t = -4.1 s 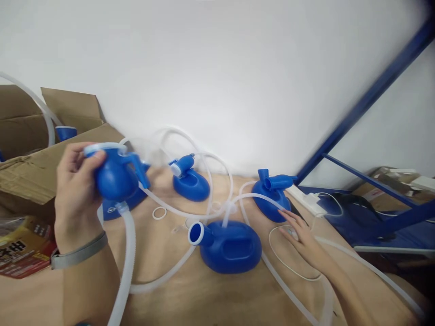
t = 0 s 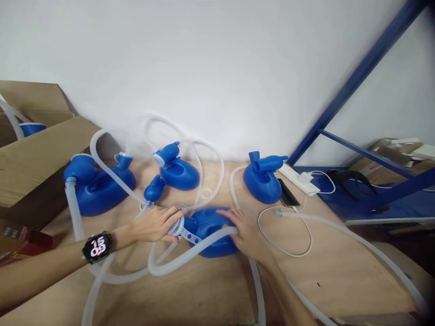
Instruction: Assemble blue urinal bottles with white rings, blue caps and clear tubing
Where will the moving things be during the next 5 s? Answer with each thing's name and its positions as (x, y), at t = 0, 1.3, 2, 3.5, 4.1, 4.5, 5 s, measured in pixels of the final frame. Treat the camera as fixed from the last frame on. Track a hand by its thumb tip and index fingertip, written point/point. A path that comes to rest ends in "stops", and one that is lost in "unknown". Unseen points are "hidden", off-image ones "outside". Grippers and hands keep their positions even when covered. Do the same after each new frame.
clear corrugated tube with cap: (194, 252) (202, 249) (207, 260) (206, 269) (206, 268) (208, 274) (203, 269)
left hand: (177, 240)/(186, 212) (179, 235)/(187, 238) (184, 239)/(185, 221) (187, 223)/(193, 215) (201, 222)/(198, 228) (197, 223)/(199, 226) (200, 225)/(196, 226)

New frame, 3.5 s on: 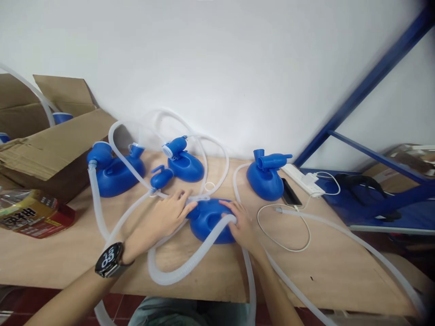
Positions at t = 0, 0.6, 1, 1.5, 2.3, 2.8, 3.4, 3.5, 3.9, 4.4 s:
blue funnel cup with handle: (161, 178) (161, 178) (161, 178) (161, 178) (161, 178) (163, 179) (201, 197) (201, 191) (193, 174) (214, 183)
clear corrugated tube with cap: (204, 249) (205, 247) (207, 252) (202, 249) (197, 249) (207, 248) outside outside outside outside
left hand: (190, 207)/(195, 202) (202, 207)/(200, 213) (199, 209)/(200, 211) (201, 210)/(197, 211) (189, 210)/(192, 196) (147, 198)/(146, 195) (149, 213)/(161, 211) (155, 228)/(166, 221) (206, 223)/(198, 227) (196, 205)/(196, 196)
right hand: (226, 213)/(218, 201) (226, 214)/(218, 201) (225, 213)/(218, 202) (227, 215)/(218, 204) (226, 215)/(219, 203) (240, 220)/(222, 203) (220, 226)/(220, 201) (224, 217)/(219, 201) (226, 211)/(221, 202) (227, 213)/(227, 204)

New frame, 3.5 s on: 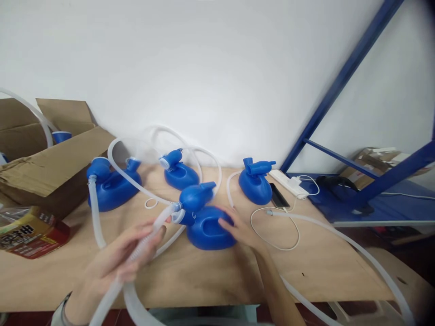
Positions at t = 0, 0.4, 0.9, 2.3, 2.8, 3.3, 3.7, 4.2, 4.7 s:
blue urinal bottle: (212, 228) (212, 228) (212, 229) (217, 169) (210, 172) (207, 173) (207, 172) (215, 173) (215, 173)
blue funnel cup with handle: (196, 197) (189, 182) (209, 191) (223, 148) (210, 153) stops
clear corrugated tube with cap: (139, 310) outside (210, 324) hidden hidden hidden (138, 160) stops
white plastic ring: (151, 203) (151, 203) (151, 203) (151, 203) (151, 203) (151, 203) (151, 203) (158, 205) (167, 208)
white plastic ring: (205, 194) (205, 194) (205, 194) (205, 194) (205, 194) (205, 194) (205, 194) (205, 194) (208, 205)
left hand: (157, 230)/(167, 224) (202, 224)/(195, 231) (192, 212)/(192, 204) unknown
right hand: (218, 220)/(214, 206) (221, 215)/(216, 208) (221, 217)/(221, 209) (225, 157)/(229, 157) (216, 157)/(219, 157) (209, 165)/(213, 162) (210, 169)/(214, 161) (210, 197)/(208, 197) (206, 209)/(208, 197)

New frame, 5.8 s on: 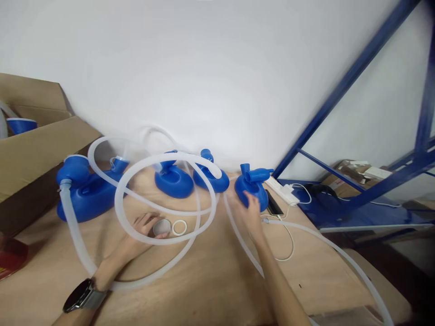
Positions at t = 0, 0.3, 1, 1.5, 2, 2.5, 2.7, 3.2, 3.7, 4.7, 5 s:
blue urinal bottle: (251, 194) (251, 194) (228, 278) (214, 265) (214, 264) (215, 265) (216, 263) (212, 266) (211, 265) (214, 260) (223, 246)
long blue funnel cap with nozzle: (258, 176) (259, 176) (251, 268) (235, 255) (235, 254) (235, 255) (234, 254) (236, 258) (237, 260) (234, 246) (238, 229)
white plastic ring: hidden hidden (123, 221) (182, 255) (179, 255) hidden hidden hidden hidden hidden (202, 210)
left hand: (163, 230)/(162, 219) (162, 230)/(162, 217) (127, 222)/(124, 213) (177, 270)/(186, 239) (165, 265)/(190, 243) (197, 290)/(206, 267) (183, 293)/(196, 287) (169, 268)/(174, 264) (177, 295)/(191, 293) (197, 228)/(199, 237) unknown
right hand: (237, 201)/(241, 192) (255, 184)/(260, 181) (249, 265)/(242, 243) (234, 258)/(227, 239) (232, 254)/(229, 248) (234, 255)/(231, 247) (234, 255)/(232, 248) (234, 255)/(229, 246) (233, 256)/(226, 244) (232, 251)/(228, 243) (242, 241)/(240, 235)

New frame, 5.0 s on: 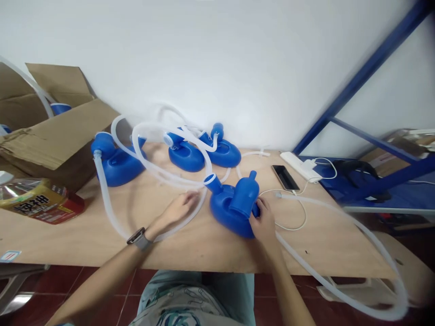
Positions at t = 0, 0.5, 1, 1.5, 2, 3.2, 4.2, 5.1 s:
blue urinal bottle: (230, 211) (232, 207) (234, 218) (231, 222) (230, 228) stops
long blue funnel cap with nozzle: (244, 197) (241, 191) (232, 193) (233, 196) (233, 200) (236, 201) stops
white plastic ring: (210, 179) (214, 170) (217, 168) (220, 169) (220, 172) (221, 173) stops
white plastic ring: hidden (189, 195) (214, 202) (214, 200) (213, 203) (219, 204) (216, 203) (216, 200)
right hand: (248, 208)/(247, 202) (244, 203)/(251, 195) (240, 198)/(255, 178) (237, 201)/(254, 181) (234, 208)/(252, 192) (238, 209)/(250, 187) (236, 211)/(251, 192) (238, 210)/(254, 195)

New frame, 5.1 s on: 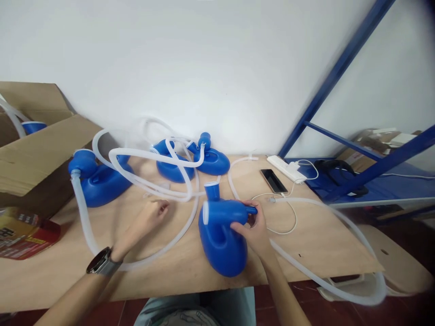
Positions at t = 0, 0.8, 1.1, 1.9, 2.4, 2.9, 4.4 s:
blue urinal bottle: (223, 244) (221, 235) (221, 234) (221, 233) (222, 234) (226, 237) (224, 213)
long blue funnel cap with nozzle: (227, 213) (223, 205) (223, 204) (226, 204) (227, 202) (228, 204) (242, 265)
white plastic ring: (211, 185) (217, 178) (217, 177) (217, 177) (217, 176) (208, 182) (212, 174)
white plastic ring: (206, 213) (203, 208) (202, 207) (205, 205) (207, 201) hidden hidden
clear lid with strap: (154, 197) (148, 189) (148, 188) (200, 206) (216, 206) (219, 218) (222, 252)
left hand: (166, 205)/(169, 210) (146, 195)/(149, 190) (152, 192)/(149, 196) (183, 210)/(181, 214) (205, 206)/(204, 199) (219, 223)/(221, 211) (228, 296)/(231, 273)
right hand: (229, 221)/(243, 204) (217, 215)/(240, 190) (219, 213)/(241, 188) (225, 211)/(238, 191) (230, 211)/(240, 191) (232, 210)/(230, 191) (237, 240)/(227, 244)

